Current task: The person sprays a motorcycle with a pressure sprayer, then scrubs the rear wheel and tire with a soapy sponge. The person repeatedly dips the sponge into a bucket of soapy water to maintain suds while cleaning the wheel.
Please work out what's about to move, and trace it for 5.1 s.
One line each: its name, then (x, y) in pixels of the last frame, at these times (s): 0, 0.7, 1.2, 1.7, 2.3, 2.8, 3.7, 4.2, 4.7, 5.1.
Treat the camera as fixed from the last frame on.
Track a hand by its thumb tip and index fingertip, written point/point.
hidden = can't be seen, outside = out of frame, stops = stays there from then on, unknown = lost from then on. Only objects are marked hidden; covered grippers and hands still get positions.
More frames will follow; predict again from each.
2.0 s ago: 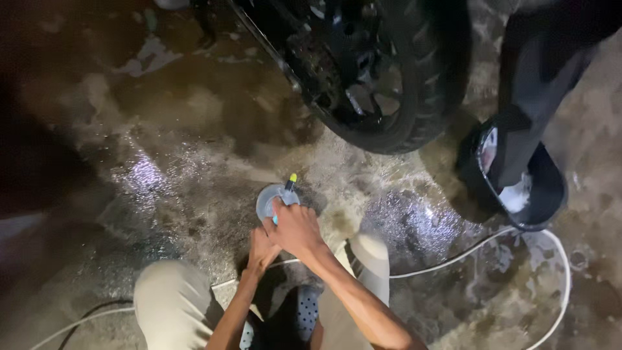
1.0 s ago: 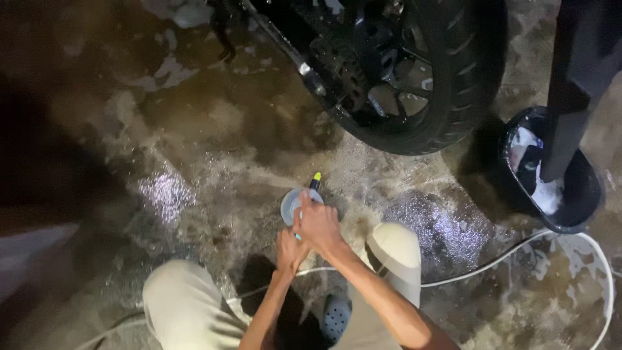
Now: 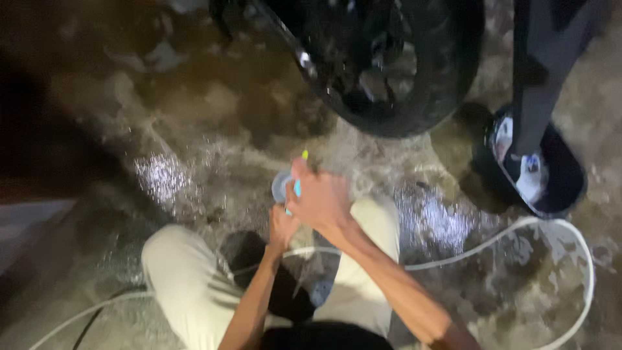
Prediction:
translucent pump sprayer with blue knob: (288, 188) (304, 194) (299, 191) (310, 200) (295, 197) (306, 200) (302, 206) (313, 217) (350, 244) (413, 274)
left hand: (305, 209)/(292, 199) (312, 212)/(305, 213) (307, 211)/(301, 209) (321, 222)/(315, 216) (315, 218)/(305, 221) (324, 220)/(314, 214) (319, 232)/(305, 220) (315, 260)/(300, 234) (341, 283)/(317, 246) (390, 308)/(367, 264)
right hand: (298, 187)/(302, 177) (323, 189)/(330, 184) (316, 186)/(323, 183) (319, 189)/(327, 188) (306, 193)/(313, 188) (311, 196)/(320, 182) (305, 207)/(311, 198) (318, 239)/(310, 238) (366, 258)/(350, 277) (437, 287)/(417, 306)

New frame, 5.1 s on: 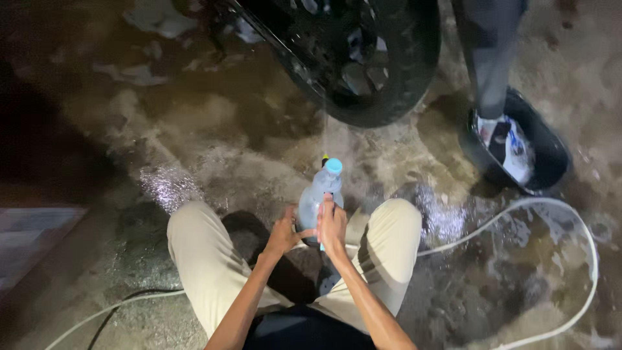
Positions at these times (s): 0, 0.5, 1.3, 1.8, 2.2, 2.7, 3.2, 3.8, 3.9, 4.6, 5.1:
translucent pump sprayer with blue knob: (322, 197) (372, 192) (340, 144) (348, 143) (373, 151) (359, 155) (337, 154) (330, 150) (330, 144) (328, 140) (325, 141)
left hand: (314, 233)/(295, 204) (358, 226)/(339, 189) (330, 184)/(307, 150) (333, 181)/(312, 152) (354, 189)/(336, 156) (345, 196)/(324, 168) (331, 196)/(310, 169) (328, 191)/(303, 164) (327, 187)/(302, 159) stops
right hand: (330, 195)/(321, 215) (384, 198)/(367, 217) (354, 145)/(343, 174) (363, 144)/(348, 170) (391, 154)/(368, 178) (372, 153)/(359, 181) (345, 150)/(340, 181) (340, 148)/(335, 177) (341, 143)/(336, 173) (340, 132)/(336, 165) (339, 133)/(337, 165)

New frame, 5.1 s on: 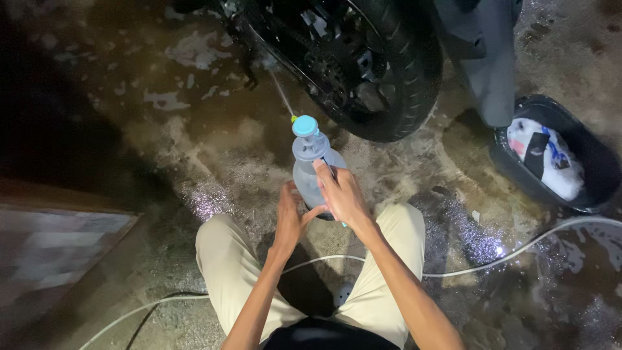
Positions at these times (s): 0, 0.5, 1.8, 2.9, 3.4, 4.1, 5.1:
translucent pump sprayer with blue knob: (317, 166) (322, 161) (326, 157) (324, 144) (318, 151) (333, 177) (290, 161)
left hand: (326, 208)/(299, 182) (333, 204)/(302, 179) (324, 196)/(302, 168) (317, 181)/(288, 145) (316, 193)/(285, 161) (328, 215)/(310, 180) (288, 168)/(277, 143)
right hand: (319, 162)/(324, 190) (326, 149)/(330, 181) (334, 147)/(331, 179) (351, 151)/(336, 177) (334, 152)/(328, 179) (352, 166)/(340, 192) (289, 173)/(279, 181)

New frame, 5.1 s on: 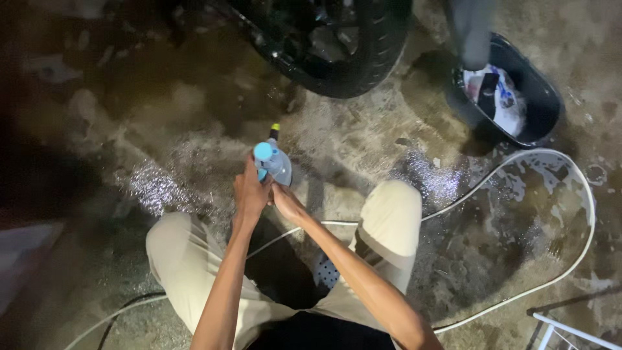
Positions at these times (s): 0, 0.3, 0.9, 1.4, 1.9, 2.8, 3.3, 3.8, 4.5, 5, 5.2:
translucent pump sprayer with blue knob: (272, 165) (289, 165) (220, 179) stops
dark oval plastic bucket: (505, 92) (505, 92) (505, 92) (543, 60) (499, 109) (363, 161) (380, 153) stops
black sponge: (488, 93) (488, 93) (488, 93) (488, 93) (488, 93) (350, 164) (350, 174) (367, 163) (362, 173) (377, 177) (373, 161)
left hand: (272, 176)/(253, 148) (293, 190)/(273, 181) (426, 138)/(424, 141) (420, 145)/(419, 145) (401, 136)/(378, 141) (289, 158)/(273, 153) (311, 145)/(305, 136) (359, 164)/(350, 171) (349, 176)/(336, 170) (363, 178)/(346, 178) (362, 164)/(355, 171)
right hand: (273, 179)/(263, 188) (304, 192)/(307, 190) (471, 133)/(455, 134) (471, 113)/(464, 119) (443, 179)/(431, 182) (335, 190)/(358, 156) (375, 194)/(362, 176) (370, 171)/(367, 170) (370, 194)/(374, 179) (375, 179)/(377, 185) (375, 163)/(378, 165)

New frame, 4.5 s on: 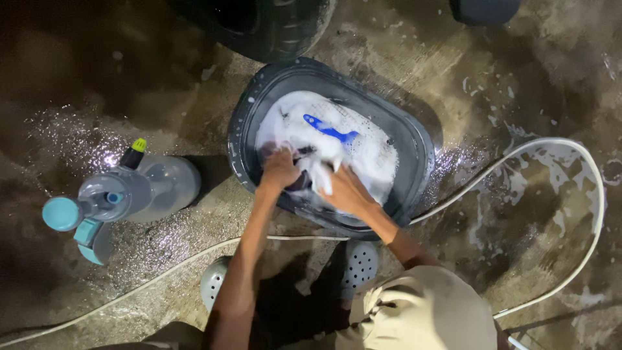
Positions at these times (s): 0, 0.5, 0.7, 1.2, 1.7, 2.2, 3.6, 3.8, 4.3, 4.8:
black sponge: (309, 175) (330, 174) (323, 158) (322, 175) (334, 176) (330, 167) (350, 176) (343, 168) (313, 176) (333, 201)
left hand: (302, 164)/(288, 156) (318, 165)/(300, 162) (316, 151)/(309, 156) (318, 175)/(296, 162) (319, 164)/(304, 158) (321, 171)/(310, 163) (340, 153)/(342, 162) (357, 175)/(340, 177) (320, 174)/(298, 161) (336, 188)/(326, 175)
right hand: (325, 185)/(329, 167) (331, 166)/(333, 171) (330, 148)/(335, 149) (331, 189)/(337, 178) (332, 165)/(333, 158) (338, 148)/(344, 154) (358, 154)/(356, 150) (356, 145)/(350, 143) (328, 176)/(326, 164) (346, 183)/(345, 180)

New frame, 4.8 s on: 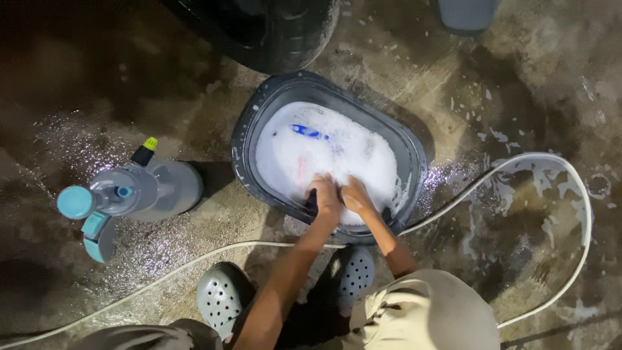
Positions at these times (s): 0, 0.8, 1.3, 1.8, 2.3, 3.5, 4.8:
dark oval plastic bucket: (329, 157) (329, 157) (331, 159) (343, 162) (338, 159) stops
black sponge: (328, 195) (322, 162) (298, 162) (298, 145) (207, 130) (203, 43) (220, 49)
black motorcycle rear wheel: (258, 27) (258, 27) (258, 27) (258, 27) (258, 27) outside outside
left hand: (332, 191)/(323, 178) (323, 156)/(315, 144) (309, 167)/(291, 137) (303, 149)/(287, 124) (203, 124)/(177, 128) (211, 54)/(189, 39) (228, 54)/(205, 40)
right hand: (342, 187)/(341, 184) (319, 160)/(325, 148) (386, 181)/(389, 165) (396, 177)/(397, 172) (280, 150)/(281, 141) (230, 45)/(206, 26) (213, 14)/outside

